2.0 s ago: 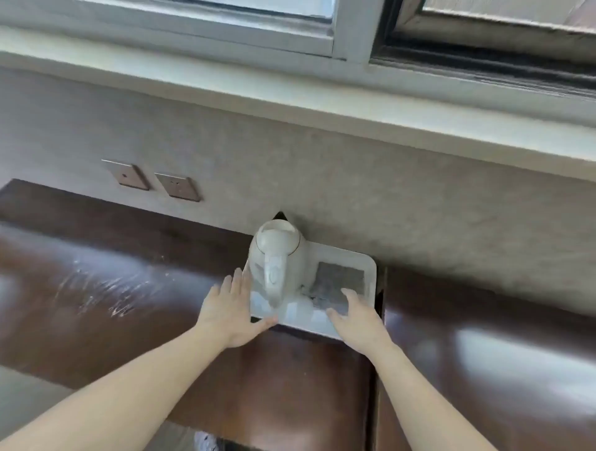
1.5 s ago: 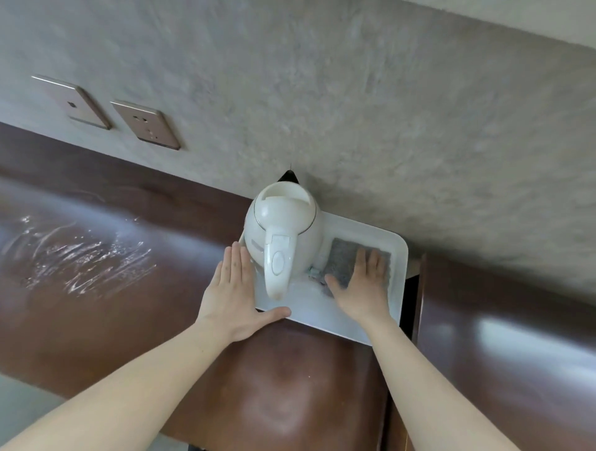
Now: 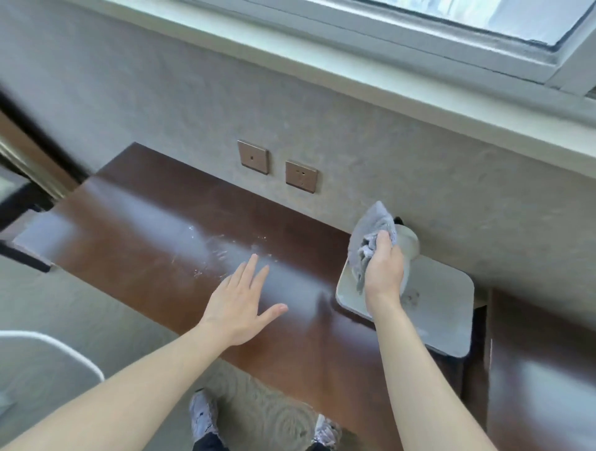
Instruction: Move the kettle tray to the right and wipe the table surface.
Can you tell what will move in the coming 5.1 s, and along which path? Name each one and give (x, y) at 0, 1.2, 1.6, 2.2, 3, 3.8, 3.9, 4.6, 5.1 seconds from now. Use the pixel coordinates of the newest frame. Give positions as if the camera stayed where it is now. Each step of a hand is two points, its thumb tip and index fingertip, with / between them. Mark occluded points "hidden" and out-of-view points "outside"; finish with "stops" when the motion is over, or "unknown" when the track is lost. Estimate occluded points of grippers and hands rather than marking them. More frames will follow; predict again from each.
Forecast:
gray cleaning cloth: (371, 242) (271, 259) (255, 252) (290, 246) (262, 221) (226, 230) (240, 226) (202, 234) (207, 223)
left hand: (285, 305)/(265, 263) (170, 251)/(165, 227) (175, 239)/(178, 209) (182, 247)/(184, 220) (184, 243)/(186, 220) (183, 240)/(187, 219) (183, 240)/(187, 219) (179, 236)/(184, 212) (172, 238)/(173, 212)
right hand: (382, 235)/(371, 252) (285, 260)/(270, 259) (268, 258)/(252, 253) (296, 250)/(291, 252) (253, 209)/(265, 202) (211, 227)/(228, 214) (227, 218)/(243, 207) (199, 226)/(207, 215) (198, 215)/(209, 203)

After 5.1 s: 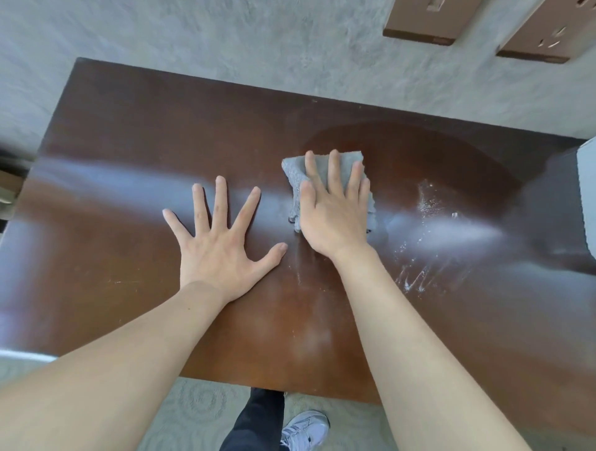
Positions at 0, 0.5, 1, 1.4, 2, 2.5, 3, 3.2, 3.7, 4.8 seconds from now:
gray cleaning cloth: (328, 191) (328, 241) (337, 195) (334, 250) (336, 234) (326, 317) (329, 224) (330, 254) (340, 227) (339, 191)
right hand: (311, 181)/(315, 150) (303, 245)/(310, 206) (313, 190)/(323, 157) (308, 245)/(320, 210) (304, 231)/(326, 197) (305, 312)/(316, 272) (301, 224)/(322, 192) (302, 259)/(323, 222) (313, 229)/(336, 198) (316, 193)/(332, 162)

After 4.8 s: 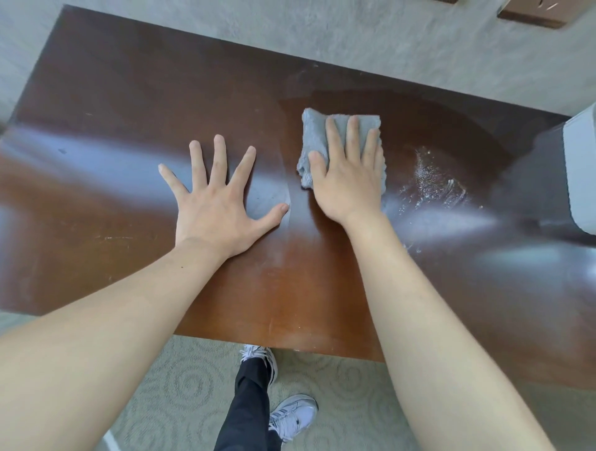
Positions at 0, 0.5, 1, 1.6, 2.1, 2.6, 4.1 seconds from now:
gray cleaning cloth: (342, 153) (343, 270) (421, 230) (443, 139) (424, 282) (468, 123) (441, 188)
left hand: (284, 200)/(247, 145) (294, 197)/(258, 150) (388, 201)/(358, 143) (381, 200)/(357, 145) stops
right hand: (318, 154)/(335, 125) (318, 276)/(334, 238) (406, 229)/(414, 200) (415, 136)/(441, 113) (392, 285)/(420, 253) (446, 112)/(470, 97) (414, 191)/(436, 166)

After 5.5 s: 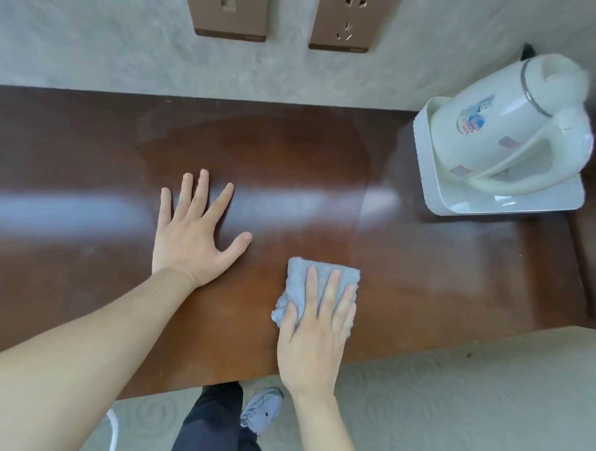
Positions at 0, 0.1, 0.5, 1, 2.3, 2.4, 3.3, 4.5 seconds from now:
gray cleaning cloth: (318, 297) (322, 318) (374, 215) (389, 206) (388, 139) (388, 137) (386, 205) (326, 324)
left hand: (245, 229)/(225, 183) (230, 226)/(216, 183) (324, 230)/(317, 178) (335, 219)/(318, 169) (332, 219)/(316, 169) (333, 218)/(317, 168) (336, 214)/(319, 165) (274, 253)/(260, 204)
right hand: (295, 307)/(316, 274) (300, 327)/(320, 295) (355, 220)/(375, 195) (376, 215)/(385, 188) (372, 143)/(381, 123) (372, 142)/(381, 120) (369, 207)/(383, 183) (298, 329)/(320, 297)

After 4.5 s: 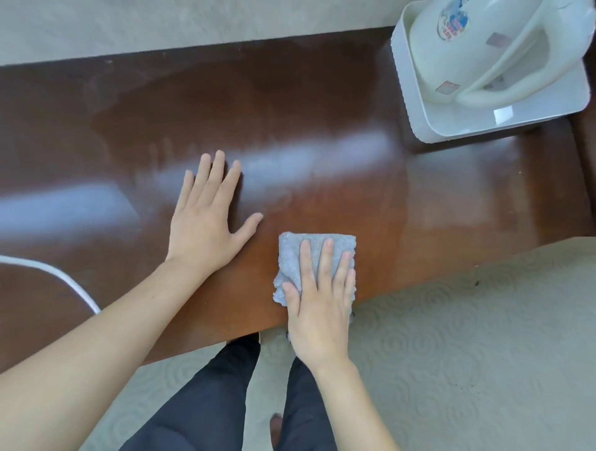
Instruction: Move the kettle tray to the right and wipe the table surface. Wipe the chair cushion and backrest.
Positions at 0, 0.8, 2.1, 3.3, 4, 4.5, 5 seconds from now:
gray cleaning cloth: (317, 272) (254, 292) (203, 127) (211, 198) (137, 443) hidden hidden
left hand: (254, 211)/(230, 163) (190, 262)/(153, 217) (193, 264)/(155, 217) (190, 264)/(152, 217) outside unknown
right hand: (290, 281)/(308, 247) (228, 307)/(241, 266) (185, 142)/(189, 105) (202, 217)/(187, 181) (114, 434)/outside unknown

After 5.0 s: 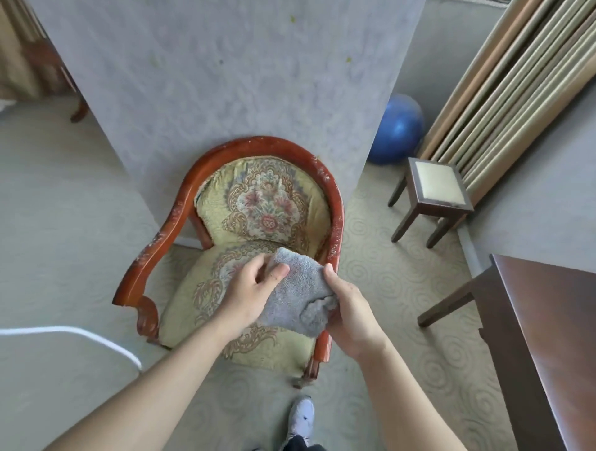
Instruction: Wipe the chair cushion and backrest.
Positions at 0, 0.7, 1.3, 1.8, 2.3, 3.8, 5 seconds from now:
gray cleaning cloth: (296, 292) (238, 281) (277, 293) (284, 272) (257, 272) (236, 281) (247, 296)
left hand: (287, 263)/(281, 271) (207, 269)/(206, 281) (225, 286)/(211, 277) (234, 294)/(219, 275) (234, 299)/(220, 277) (232, 299)/(211, 278) (231, 303)/(210, 280)
right hand: (324, 265)/(295, 272) (245, 264)/(226, 272) (294, 282)/(285, 284) (279, 271)/(286, 271) (244, 268)/(253, 261) (228, 285)/(225, 278) (242, 295)/(240, 287)

